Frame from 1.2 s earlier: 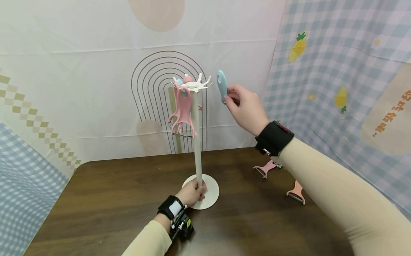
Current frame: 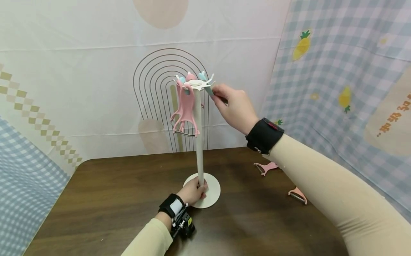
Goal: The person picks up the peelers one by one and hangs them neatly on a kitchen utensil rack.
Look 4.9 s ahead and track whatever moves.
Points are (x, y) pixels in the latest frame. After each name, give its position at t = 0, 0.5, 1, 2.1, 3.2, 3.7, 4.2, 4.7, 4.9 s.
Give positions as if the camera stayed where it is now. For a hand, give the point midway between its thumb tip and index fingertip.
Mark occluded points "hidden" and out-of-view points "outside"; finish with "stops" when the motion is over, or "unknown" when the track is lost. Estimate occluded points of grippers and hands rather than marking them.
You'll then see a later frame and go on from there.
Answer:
light blue peeler: (208, 88) (209, 96) (208, 98) (210, 102) stops
right hand: (212, 95) (211, 100) (210, 102) (224, 107) (276, 143) (283, 157) (279, 159) (280, 164) (280, 163)

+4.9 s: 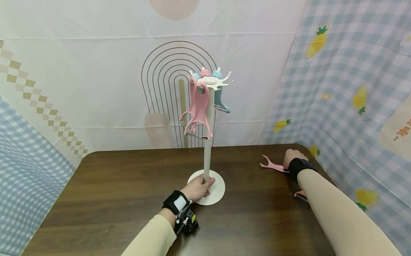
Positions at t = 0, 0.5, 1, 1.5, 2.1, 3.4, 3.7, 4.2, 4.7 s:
light blue peeler: hidden (285, 154) (287, 156) (278, 131) (250, 105) (238, 86) (235, 89) (230, 93) (227, 96)
right hand: (287, 163) (292, 162) (293, 159) (281, 134) (255, 109) (242, 91) (239, 95) (235, 100) (234, 105)

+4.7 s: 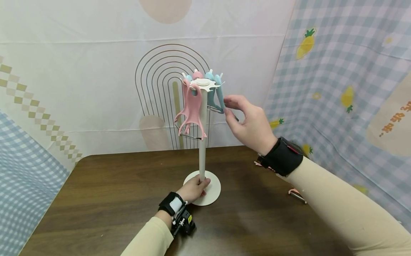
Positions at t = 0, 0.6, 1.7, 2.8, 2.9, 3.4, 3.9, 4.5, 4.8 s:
pink peeler: (258, 164) (258, 164) (267, 165) stops
right hand: (227, 106) (244, 113) (270, 161) (274, 169) (274, 169) (274, 169) (274, 169) stops

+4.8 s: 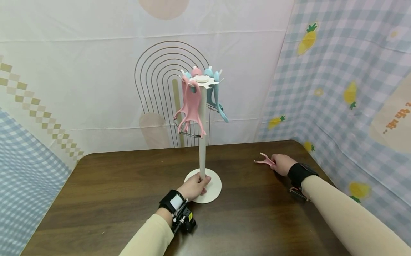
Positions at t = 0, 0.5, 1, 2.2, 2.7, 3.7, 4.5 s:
pink peeler: (270, 163) (262, 155) (261, 151) (247, 119) (236, 112) (224, 103) (221, 105)
right hand: (273, 166) (266, 158) (267, 150) (255, 106) (243, 94) (228, 83) (228, 89)

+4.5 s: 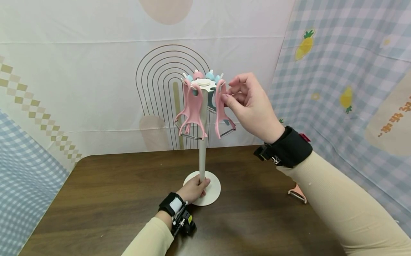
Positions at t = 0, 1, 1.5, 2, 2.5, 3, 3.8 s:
right hand: (229, 93) (243, 110) (270, 154) (292, 171) (300, 181) (299, 186) (299, 189)

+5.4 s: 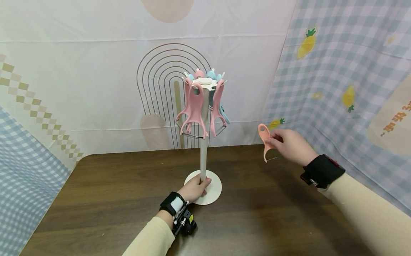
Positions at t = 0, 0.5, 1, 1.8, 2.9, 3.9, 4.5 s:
orange peeler: (267, 142) (255, 128) (250, 127) (245, 131) (226, 116) (218, 112) (217, 112)
right hand: (269, 143) (258, 130) (252, 130) (248, 133) (228, 117) (221, 112) (223, 116)

